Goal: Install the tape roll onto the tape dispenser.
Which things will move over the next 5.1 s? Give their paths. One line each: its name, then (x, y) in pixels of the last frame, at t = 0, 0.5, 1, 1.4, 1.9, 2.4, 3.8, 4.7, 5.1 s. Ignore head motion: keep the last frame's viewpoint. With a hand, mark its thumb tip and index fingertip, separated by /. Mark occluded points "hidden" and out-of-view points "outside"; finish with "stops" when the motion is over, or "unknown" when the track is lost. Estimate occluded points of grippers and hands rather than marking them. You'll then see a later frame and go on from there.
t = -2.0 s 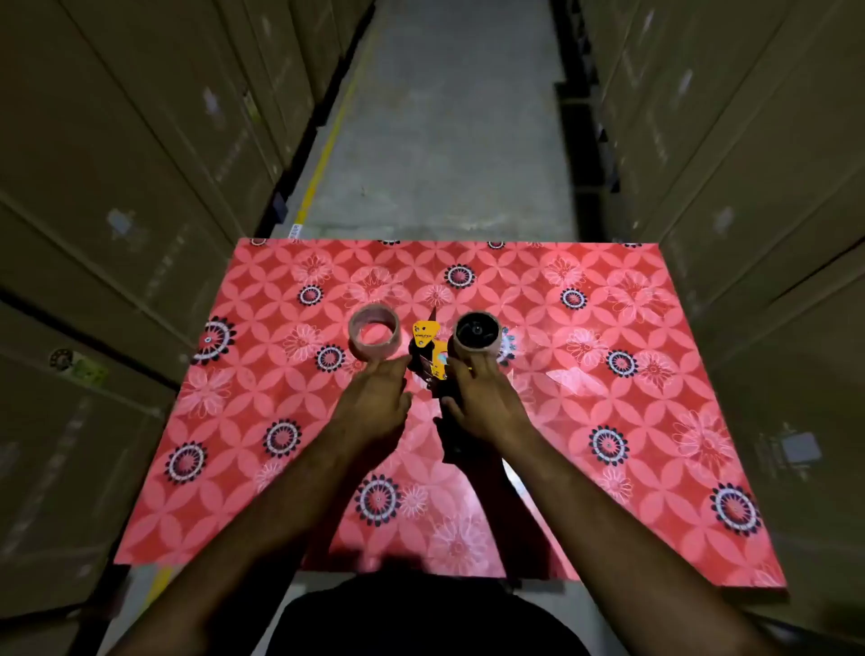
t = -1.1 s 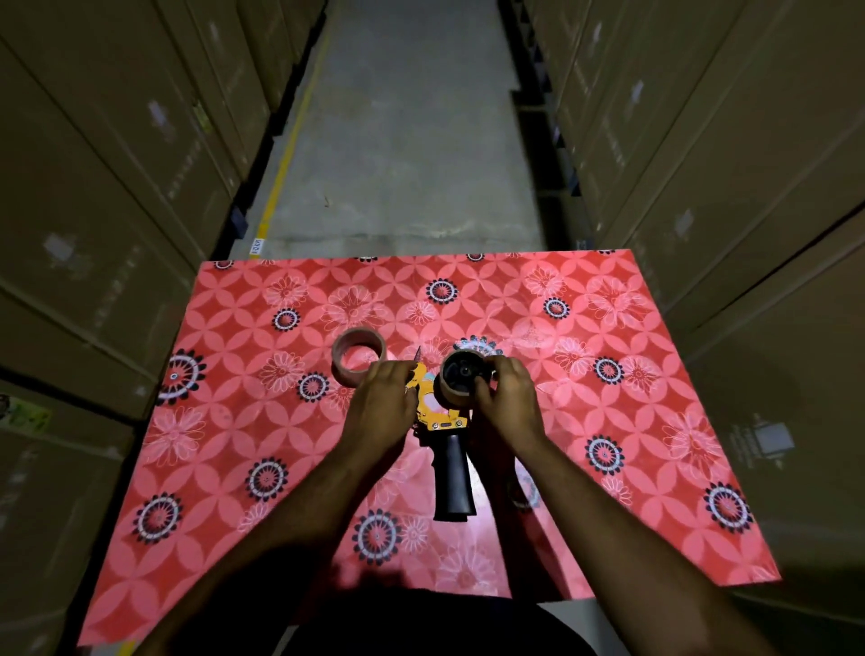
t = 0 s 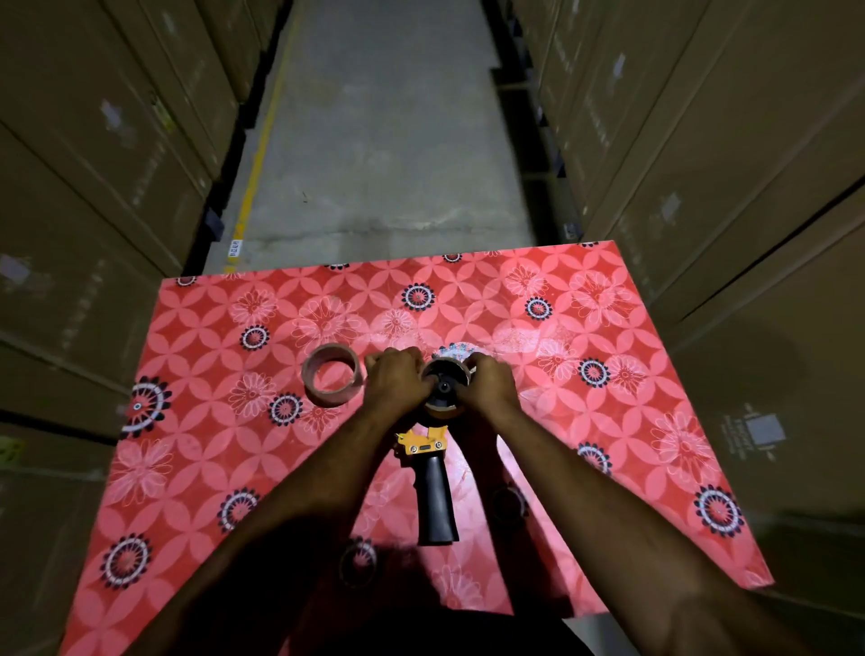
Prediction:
left hand: (433, 379)/(421, 375) (419, 418)/(428, 383) (427, 415)/(421, 365) (427, 418)/(432, 362) (428, 417)/(427, 368) (437, 419)/(429, 356) (430, 428)/(430, 371) (433, 422)/(422, 373) (435, 419)/(434, 351)
right hand: (452, 386)/(462, 373) (451, 423)/(461, 378) (446, 425)/(457, 372) (450, 421)/(457, 370) (450, 422)/(455, 367) (452, 422)/(453, 366) (449, 431)/(456, 373) (459, 422)/(455, 370) (434, 423)/(451, 355)

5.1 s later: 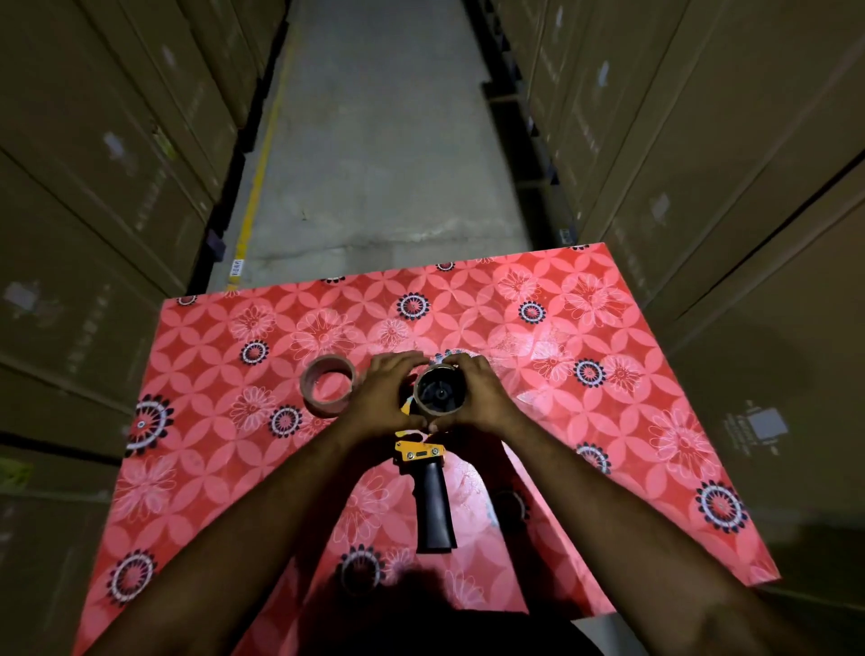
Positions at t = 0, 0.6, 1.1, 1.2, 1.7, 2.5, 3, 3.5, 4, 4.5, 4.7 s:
thin clear tape roll: (439, 391) (443, 389) (442, 386) (442, 387) (441, 390) (442, 388) (442, 388) (442, 387) (461, 367) (572, 360) (571, 361)
left hand: (432, 425)/(428, 358) (426, 422)/(432, 368) (429, 419)/(428, 366) (426, 421)/(430, 368) (431, 424)/(429, 372) (431, 425)/(440, 375) (431, 423)/(437, 373) (426, 431)/(432, 390) (456, 407)/(455, 361) (552, 386)/(541, 346) (542, 397)/(553, 356)
right hand: (431, 429)/(446, 361) (432, 421)/(446, 361) (444, 414)/(448, 367) (442, 420)/(452, 370) (448, 419)/(452, 364) (449, 416)/(456, 372) (455, 419)/(456, 373) (454, 421)/(453, 373) (467, 406)/(471, 359) (562, 394)/(581, 357) (579, 400)/(592, 354)

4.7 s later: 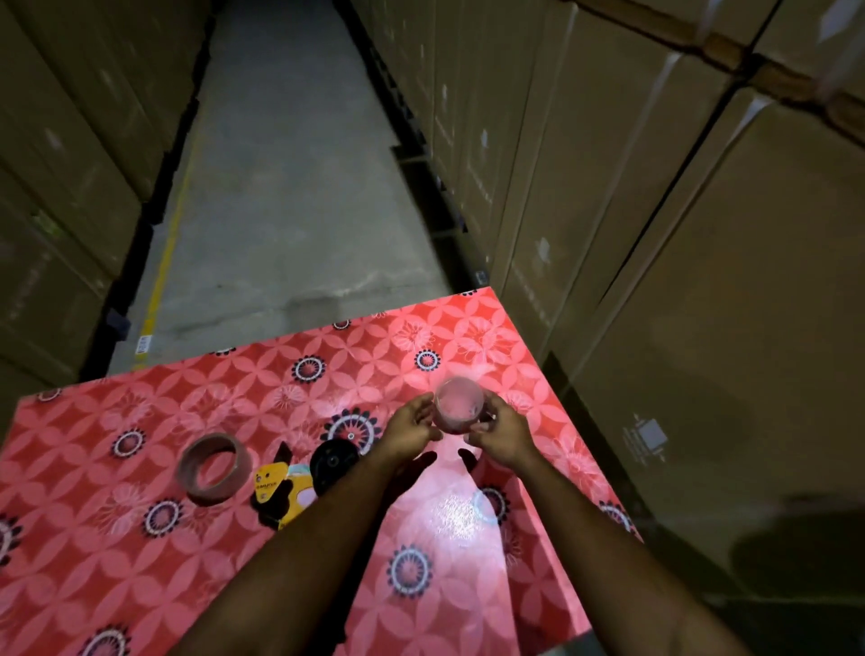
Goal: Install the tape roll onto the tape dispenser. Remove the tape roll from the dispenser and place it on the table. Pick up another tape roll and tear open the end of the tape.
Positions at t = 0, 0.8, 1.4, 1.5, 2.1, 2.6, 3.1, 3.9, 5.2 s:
thicker clear tape roll: (212, 468) (213, 468) (227, 454) (228, 459) (268, 484) (260, 494) (261, 497) (264, 522) (278, 512)
left hand: (435, 445)/(442, 402) (189, 519)/(203, 477) (206, 479)/(216, 467) (196, 486)/(200, 476) (238, 536)/(231, 515) (228, 554)/(224, 517) (250, 552)/(226, 522) (197, 529)/(190, 542) (164, 521)/(163, 534)
right hand: (471, 443)/(480, 394) (249, 499)/(244, 468) (232, 479)/(235, 456) (222, 469)/(227, 456) (237, 499)/(228, 490) (231, 523)/(210, 522) (221, 512)/(215, 550) (208, 589)/(208, 543) (237, 575)/(256, 491)

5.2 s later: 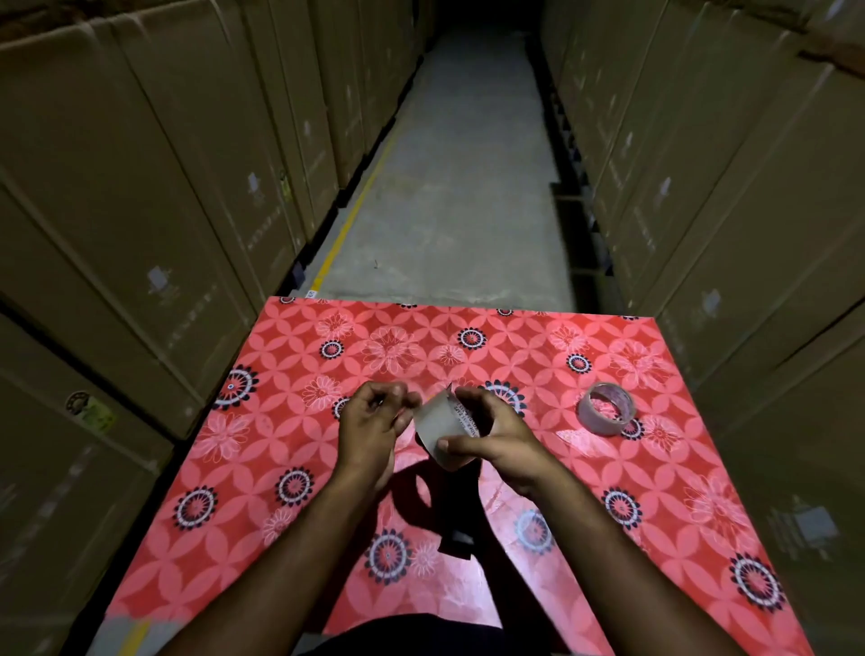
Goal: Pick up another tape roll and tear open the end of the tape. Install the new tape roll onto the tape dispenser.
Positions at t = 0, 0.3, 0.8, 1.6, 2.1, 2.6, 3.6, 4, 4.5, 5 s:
yellow and black tape dispenser: (459, 468) (459, 468) (459, 468) (461, 442) (464, 445) (465, 449) (465, 452) (465, 447) (457, 445) (455, 445)
thicker clear tape roll: (449, 429) (453, 432) (469, 424) (480, 398) (487, 401) (492, 404) (491, 415) stops
left hand: (397, 390)/(399, 396) (394, 392)/(393, 398) (394, 394)/(394, 398) (461, 443)/(442, 376) (483, 429)/(474, 382) (484, 427)/(475, 382) (479, 445)/(471, 409) (476, 432)/(470, 383) (427, 445)/(437, 428) (430, 439)/(432, 442)
right hand: (442, 445)/(454, 398) (448, 455)/(459, 412) (475, 458)/(478, 398) (472, 425)/(479, 363) (482, 424)/(486, 369) (491, 430)/(493, 374) (483, 439)/(486, 389) (491, 451)/(491, 385) (439, 483)/(478, 447) (446, 483)/(474, 454)

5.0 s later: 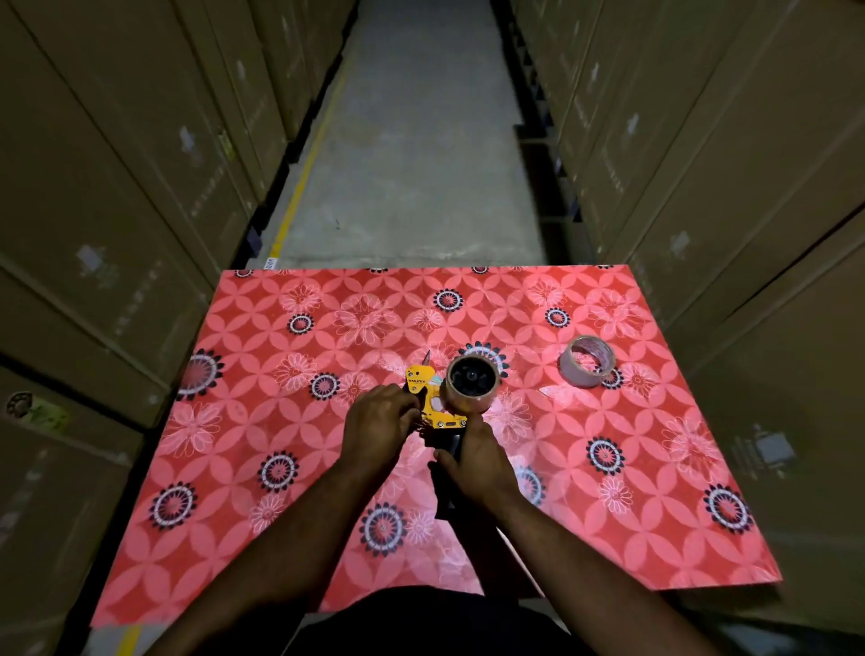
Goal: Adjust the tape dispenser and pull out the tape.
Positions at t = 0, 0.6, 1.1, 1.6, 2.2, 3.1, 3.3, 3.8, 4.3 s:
yellow and black tape dispenser: (442, 414) (448, 414) (450, 415) (446, 421) (469, 415) (472, 416) (471, 416) (469, 420) (465, 421)
left hand: (416, 411)/(418, 414) (442, 400)/(442, 380) (434, 419)/(432, 419) (421, 428)/(421, 437) (370, 439)/(351, 453) (426, 424)/(428, 430) (424, 422)/(421, 430) (392, 427)/(387, 436) (391, 429)/(385, 438)
right hand: (435, 453)/(461, 421) (436, 453)/(462, 420) (455, 454)/(478, 399) (463, 456)/(486, 394) (491, 442)/(511, 389) (492, 447)/(508, 394) (492, 446)/(510, 392) (482, 450)/(487, 393) (454, 442)/(463, 404)

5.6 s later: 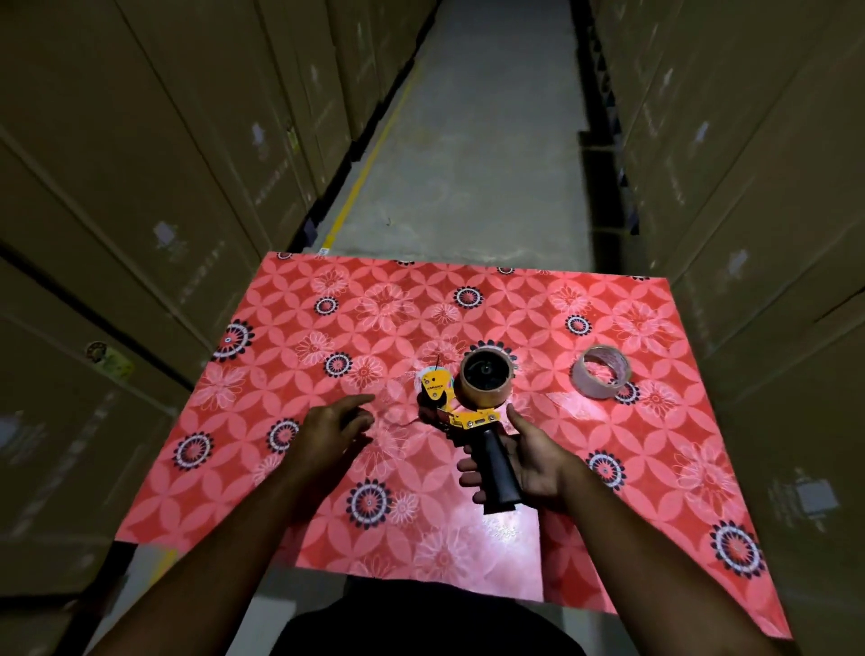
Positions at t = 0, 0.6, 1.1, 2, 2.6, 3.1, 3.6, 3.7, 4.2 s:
yellow and black tape dispenser: (470, 414) (461, 406) (437, 360) (417, 342) (398, 355) (315, 366) (302, 349) (301, 349) (304, 356)
thicker clear tape roll: (485, 375) (477, 368) (425, 308) (397, 288) (374, 303) (292, 326) (286, 313) (286, 314) (287, 325)
left hand: (368, 420)/(377, 405) (349, 450)/(346, 422) (342, 404)/(346, 383) (373, 376)/(392, 398) (335, 400)/(340, 395) (252, 393)/(251, 392) (234, 374)/(236, 375) (238, 375)/(239, 376) (238, 370)/(219, 374)
right hand: (502, 404)/(460, 453) (468, 402)/(472, 444) (437, 348)/(439, 384) (415, 353)/(440, 337) (404, 366)/(419, 339) (327, 383)/(330, 341) (319, 359)/(322, 331) (316, 358)/(323, 333) (319, 366)/(322, 337)

